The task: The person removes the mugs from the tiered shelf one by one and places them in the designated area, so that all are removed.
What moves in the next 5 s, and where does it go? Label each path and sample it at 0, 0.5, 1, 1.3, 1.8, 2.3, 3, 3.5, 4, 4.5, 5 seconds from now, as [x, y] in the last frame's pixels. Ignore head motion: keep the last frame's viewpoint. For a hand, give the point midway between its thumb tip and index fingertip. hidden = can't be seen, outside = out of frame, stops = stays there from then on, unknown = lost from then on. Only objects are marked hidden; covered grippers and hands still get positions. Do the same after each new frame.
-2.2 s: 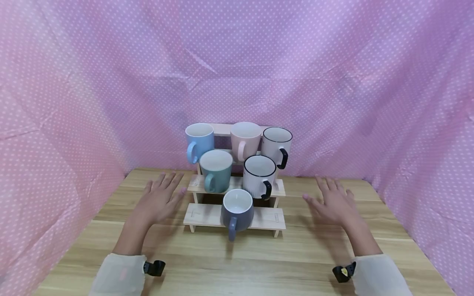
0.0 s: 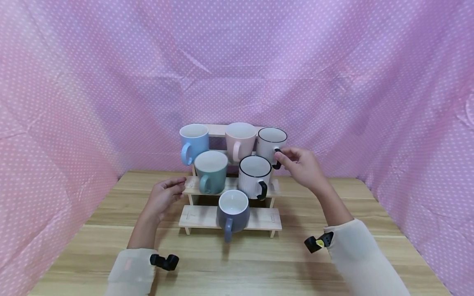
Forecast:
white mug with black rim and handle: [270, 146] [270, 146] [271, 145] [272, 145] [274, 146] [282, 148] [316, 156] [336, 165] [341, 175] stops
right hand: [275, 155] [275, 156] [276, 156] [278, 155] [285, 154] [303, 153] [333, 163] [348, 172] [352, 182] [351, 187] [351, 188]

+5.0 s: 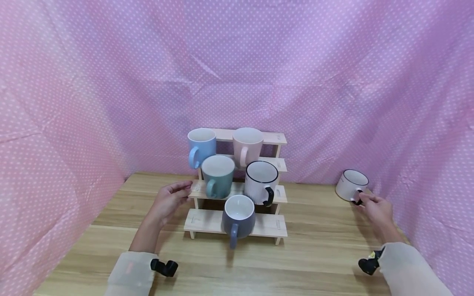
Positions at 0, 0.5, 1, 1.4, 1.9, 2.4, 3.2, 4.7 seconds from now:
right hand: [359, 196] [362, 180] [342, 166] [322, 159] [298, 153] [275, 155] [245, 161] [240, 157]

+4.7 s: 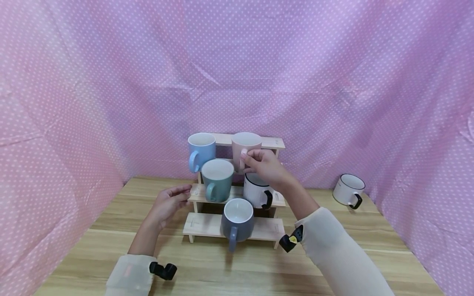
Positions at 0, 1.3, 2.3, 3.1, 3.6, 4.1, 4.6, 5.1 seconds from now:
pink mug: [246, 151] [245, 143] [278, 131] [320, 144] [330, 161] [329, 176] [328, 186] [329, 188]
right hand: [240, 160] [245, 148] [282, 139] [324, 153] [334, 170] [334, 185] [335, 196] [335, 199]

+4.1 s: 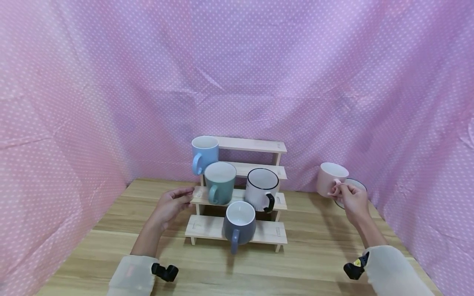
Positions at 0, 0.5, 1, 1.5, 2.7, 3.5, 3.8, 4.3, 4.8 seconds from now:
pink mug: [331, 179] [330, 189] stops
right hand: [336, 189] [337, 199] [336, 202] [335, 201] [336, 180] [293, 161] [280, 159] [256, 154] [233, 155]

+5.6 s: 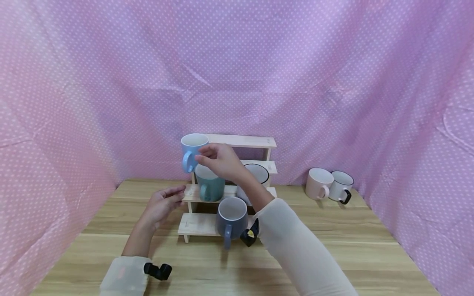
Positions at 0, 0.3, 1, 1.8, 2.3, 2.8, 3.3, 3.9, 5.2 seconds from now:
light blue mug: [195, 152] [195, 152] [195, 153] [195, 152] [195, 150] [195, 150] [188, 144] [194, 132] [261, 122]
right hand: [193, 156] [185, 156] [182, 162] [181, 162] [180, 157] [181, 153] [182, 150] [193, 139] [265, 130]

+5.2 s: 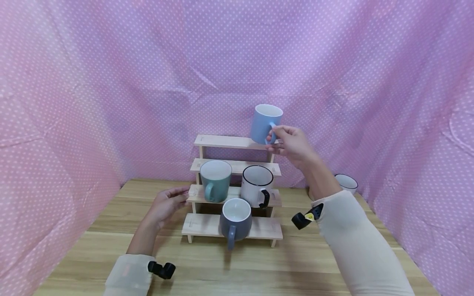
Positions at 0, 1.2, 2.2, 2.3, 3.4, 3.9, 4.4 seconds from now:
light blue mug: [266, 124] [306, 157] [298, 180] [298, 181] stops
right hand: [270, 132] [310, 164] [302, 188] [302, 189] [301, 196] [302, 196] [305, 193]

